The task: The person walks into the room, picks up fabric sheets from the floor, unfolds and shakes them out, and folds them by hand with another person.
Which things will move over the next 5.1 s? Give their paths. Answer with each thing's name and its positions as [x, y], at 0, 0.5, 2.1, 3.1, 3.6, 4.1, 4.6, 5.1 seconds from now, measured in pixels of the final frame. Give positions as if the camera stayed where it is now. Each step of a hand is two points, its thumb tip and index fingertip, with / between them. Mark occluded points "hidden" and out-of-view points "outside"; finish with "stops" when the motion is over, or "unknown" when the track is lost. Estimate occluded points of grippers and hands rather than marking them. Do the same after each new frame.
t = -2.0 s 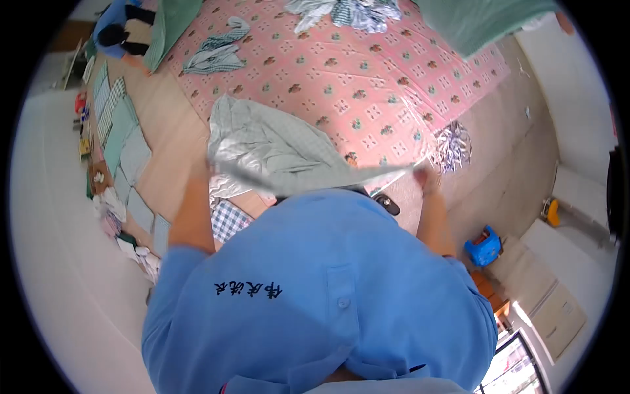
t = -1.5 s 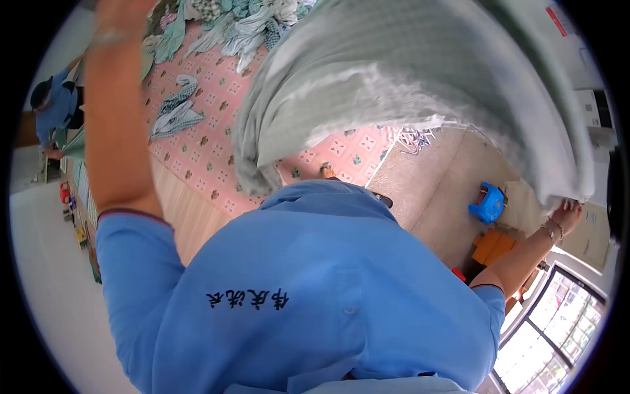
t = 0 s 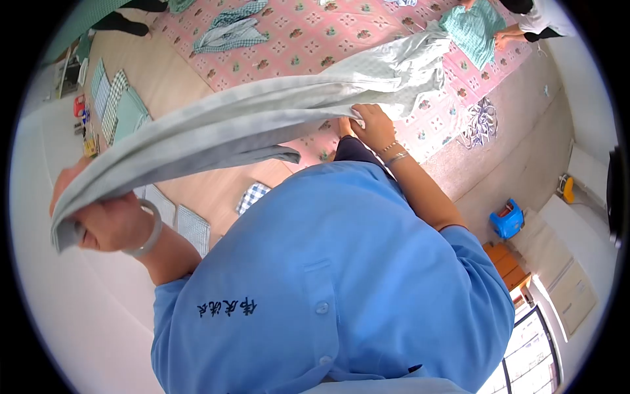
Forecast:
pale green checked sheet with ties: [271, 113] [239, 97] [170, 47] [260, 119] [273, 114] [273, 114] [231, 135] [166, 148]
right hand: [355, 121]/[356, 107] [383, 91]/[376, 85] outside [319, 79]/[319, 78] [277, 82]/[279, 81] [274, 86]/[273, 86] [239, 158]/[233, 157] [193, 116]/[193, 101]

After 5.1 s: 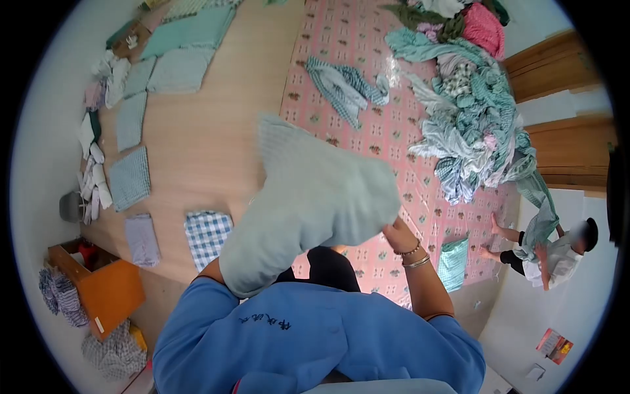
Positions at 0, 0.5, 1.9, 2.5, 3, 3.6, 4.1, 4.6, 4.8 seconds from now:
pale green checked sheet with ties: [310, 197] [320, 203] [349, 229] [290, 136] [262, 136] [303, 166] [305, 308] [314, 351] [319, 368]
left hand: [300, 181]/[315, 174] [207, 206]/[241, 211] [328, 261]/[328, 259] [146, 137]/[151, 135] [132, 209]/[147, 206] [270, 342]/[271, 323] outside unknown
right hand: [377, 223]/[378, 201] [463, 246]/[455, 237] [462, 255]/[456, 248] [404, 61]/[388, 61] [328, 108]/[323, 103] [320, 77]/[302, 82] [266, 384]/[262, 378] unknown

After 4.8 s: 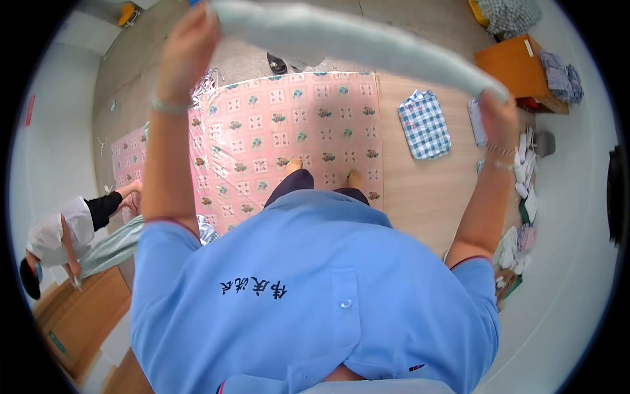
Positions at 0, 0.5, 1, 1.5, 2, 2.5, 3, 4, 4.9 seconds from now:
pale green checked sheet with ties: [354, 41] [339, 142] [337, 145] [331, 143] [331, 143] hidden hidden hidden hidden
left hand: [215, 20]/[229, 9] [315, 202]/[316, 202] [304, 160]/[304, 160] [298, 226]/[297, 225] [281, 267]/[280, 262] [273, 335]/[274, 332] [238, 320]/[240, 316] [244, 367]/[245, 363] [238, 329]/[241, 327]
right hand: [487, 91]/[482, 81] [407, 185]/[406, 182] [391, 148]/[392, 147] [392, 169]/[391, 168] [326, 150]/[326, 147] [235, 237]/[238, 230] [172, 237]/[176, 233] [192, 335]/[192, 331] [205, 327]/[206, 327]

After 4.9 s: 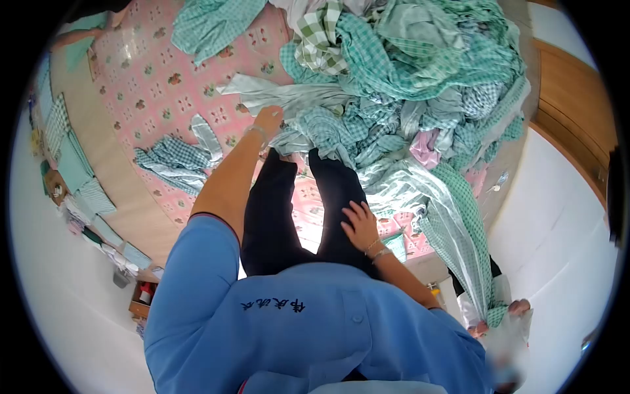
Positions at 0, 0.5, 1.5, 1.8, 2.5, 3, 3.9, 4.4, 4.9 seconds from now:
pale gray-green sheet with red print: [281, 97] [294, 98] [298, 282] [294, 325] [270, 375] [208, 363] [219, 391] [216, 375] [218, 377]
left hand: [282, 114]/[279, 111] [297, 100]/[292, 87] [268, 366]/[266, 357] [288, 360]/[291, 339] outside/[279, 392] [177, 378]/[179, 378] outside outside [224, 388]/outside
right hand: [347, 222]/[348, 210] [345, 208]/[345, 196] [343, 269]/[342, 258] [287, 369]/[289, 358] [288, 376]/[300, 379] [244, 383]/[246, 386] outside [226, 391]/outside outside

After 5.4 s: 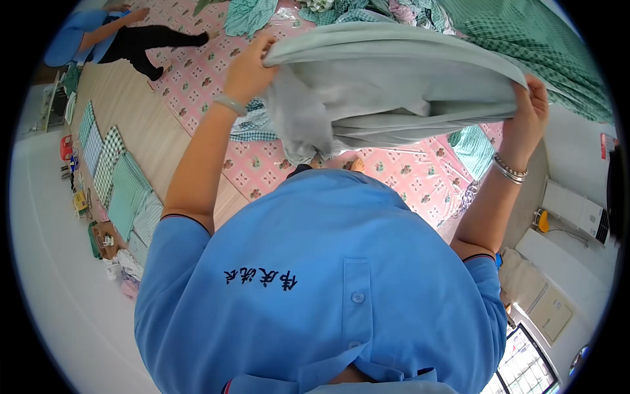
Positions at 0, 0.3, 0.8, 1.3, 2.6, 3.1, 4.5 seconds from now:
pale gray-green sheet with red print: [379, 89] [362, 91] [339, 120] [386, 110] [414, 149] [373, 132] [340, 160]
left hand: [278, 58]/[275, 42] [299, 36]/[309, 30] [341, 97]/[344, 91] [316, 79]/[319, 68] [338, 149]/[344, 139] [261, 43]/[263, 38] [243, 110]/[252, 107]
right hand: [516, 77]/[519, 76] [457, 74]/[482, 52] [403, 82]/[396, 71] [499, 65]/[494, 56] [502, 144]/[500, 122] [602, 226]/[603, 213] [415, 231]/[401, 219]

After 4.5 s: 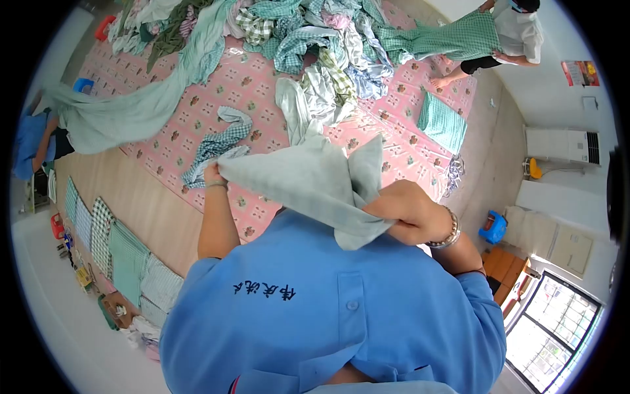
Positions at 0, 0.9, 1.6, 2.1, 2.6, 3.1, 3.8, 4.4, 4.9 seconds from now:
pale gray-green sheet with red print: [310, 177] [305, 161] [317, 166] [320, 170] [312, 167] [311, 168] [335, 172] [396, 197] [395, 159]
left hand: [213, 155]/[220, 150] [311, 108]/[320, 100] [327, 146]/[327, 139] [318, 143]/[322, 148] [300, 141]/[313, 141] [305, 150]/[309, 143] [306, 150]/[309, 147] [293, 143]/[296, 137] [256, 132]/[263, 112]
right hand: [388, 220]/[370, 214] [342, 158]/[327, 147] [339, 144]/[336, 142] [333, 142]/[337, 135] [324, 148]/[325, 143] [319, 153]/[316, 150] [398, 140]/[395, 133] [534, 236]/[526, 217] [555, 201]/[554, 196]

